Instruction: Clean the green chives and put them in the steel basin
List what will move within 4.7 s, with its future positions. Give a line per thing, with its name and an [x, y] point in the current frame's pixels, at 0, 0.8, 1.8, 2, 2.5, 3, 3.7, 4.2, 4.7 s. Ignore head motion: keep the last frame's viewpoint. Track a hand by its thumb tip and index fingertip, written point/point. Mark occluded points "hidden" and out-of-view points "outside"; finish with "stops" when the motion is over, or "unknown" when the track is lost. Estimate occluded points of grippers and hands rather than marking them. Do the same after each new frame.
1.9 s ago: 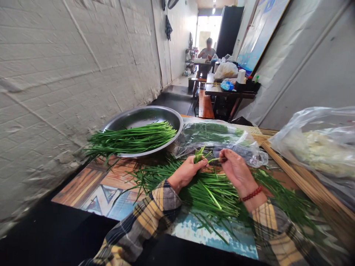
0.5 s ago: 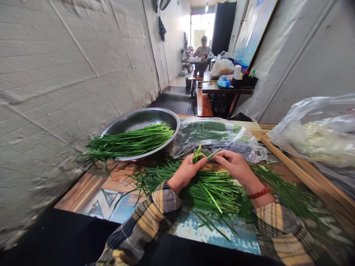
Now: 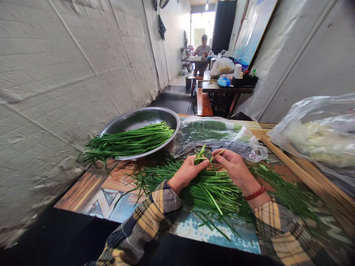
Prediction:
right hand: [215, 156]/[212, 155] [216, 154]/[213, 157] [213, 161]/[214, 152] [212, 161]/[215, 152] [216, 161]/[216, 152] [221, 155]/[217, 153] [211, 159]/[211, 159] [228, 147]/[225, 154] [214, 156]/[212, 159]

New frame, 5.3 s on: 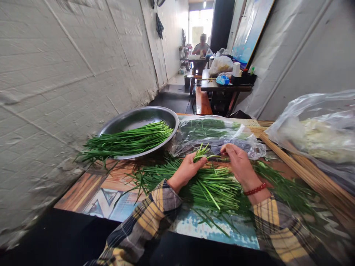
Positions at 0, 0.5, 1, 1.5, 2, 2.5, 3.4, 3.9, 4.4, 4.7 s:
small bunch of green chives: [199, 155] [200, 156] [197, 154] [197, 154] [194, 154] [199, 155] [187, 148] [191, 152] [200, 156] [187, 150]
left hand: [210, 158]/[208, 161] [211, 159]/[209, 162] [208, 156]/[202, 162] [208, 157]/[203, 163] [206, 156]/[205, 160] [211, 155]/[212, 161] [198, 146]/[198, 152] [202, 150]/[204, 156] [212, 158]/[208, 165] [200, 148]/[195, 154]
right hand: [224, 146]/[220, 151] [211, 154]/[210, 156] [230, 144]/[229, 145] [217, 151]/[215, 149] [222, 149]/[220, 149] [219, 150]/[220, 150] [201, 187]/[193, 191] [208, 160]/[207, 160] [208, 159]/[211, 159] [208, 177]/[204, 180]

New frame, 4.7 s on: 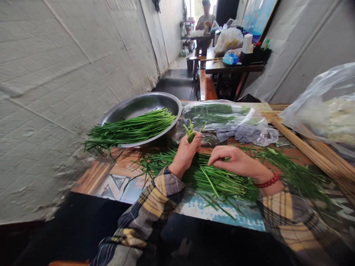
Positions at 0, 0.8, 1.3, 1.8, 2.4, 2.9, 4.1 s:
small bunch of green chives: [190, 137] [198, 140] [203, 142] [201, 142] [202, 142] [208, 146] [194, 138]
left hand: [204, 134]/[199, 141] [210, 140]/[210, 147] [215, 144]/[211, 150] [213, 142]/[210, 151] [213, 143]/[211, 152] [220, 149]/[221, 153] [206, 136]/[206, 142]
right hand: [213, 163]/[209, 166] [214, 144]/[216, 144] [220, 139]/[218, 140] [218, 142]/[216, 143] [236, 129]/[233, 134] [220, 139]/[220, 140] [223, 155]/[221, 156]

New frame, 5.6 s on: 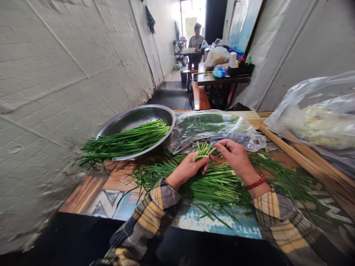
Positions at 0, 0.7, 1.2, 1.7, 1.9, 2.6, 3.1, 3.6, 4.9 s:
small bunch of green chives: [202, 154] [188, 147] [189, 148] [199, 151] stops
left hand: [211, 157]/[211, 162] [199, 146]/[199, 152] [201, 147]/[200, 153] [209, 157]/[209, 156] [209, 156]/[206, 161] stops
right hand: [217, 144]/[215, 147] [219, 150]/[215, 152] [220, 151]/[219, 155] [216, 146]/[216, 153] [219, 143]/[218, 150] [215, 144]/[213, 149] [216, 148]/[213, 145] [225, 141]/[224, 150] [225, 141]/[222, 146]

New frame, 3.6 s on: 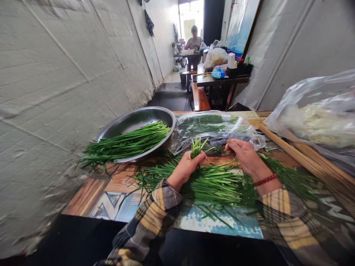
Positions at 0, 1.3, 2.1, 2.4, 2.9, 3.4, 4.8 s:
small bunch of green chives: [195, 151] [197, 153] [193, 149] [193, 150] [191, 149] [197, 151] [205, 159]
left hand: [206, 154]/[205, 160] [208, 156]/[207, 161] [204, 151]/[204, 158] [204, 152]/[205, 157] [204, 152]/[205, 153] [207, 155]/[204, 162] [212, 165]/[214, 167]
right hand: [224, 142]/[223, 150] [225, 141]/[222, 147] [223, 161]/[221, 163] [222, 156]/[219, 159] [218, 150]/[216, 152] [225, 141]/[222, 145] [225, 147]/[214, 132]

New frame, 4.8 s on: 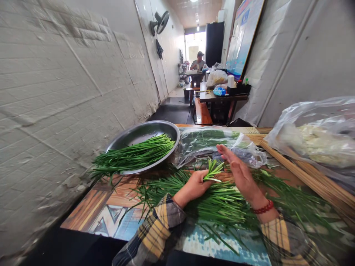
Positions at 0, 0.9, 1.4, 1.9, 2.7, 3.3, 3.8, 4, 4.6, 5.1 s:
small bunch of green chives: [210, 174] [183, 156] [165, 135] [214, 154] [242, 138] [209, 171] [217, 161] [219, 162] [252, 163] [234, 173]
left hand: [217, 180]/[219, 182] [192, 152]/[193, 159] [158, 101]/[165, 110] [219, 154]/[221, 150] [165, 169]/[169, 164] [180, 182]/[194, 176] [191, 192]/[192, 193] [186, 188]/[190, 196] [180, 177]/[180, 177] [194, 187]/[204, 179]
right hand: [230, 163]/[219, 148] [195, 198]/[191, 172] [194, 205]/[190, 185] [208, 166]/[212, 134] [293, 88]/[277, 86] [223, 103]/[215, 114] [233, 107]/[224, 118] [235, 109]/[229, 122] [294, 101]/[300, 114] [263, 113]/[264, 125]

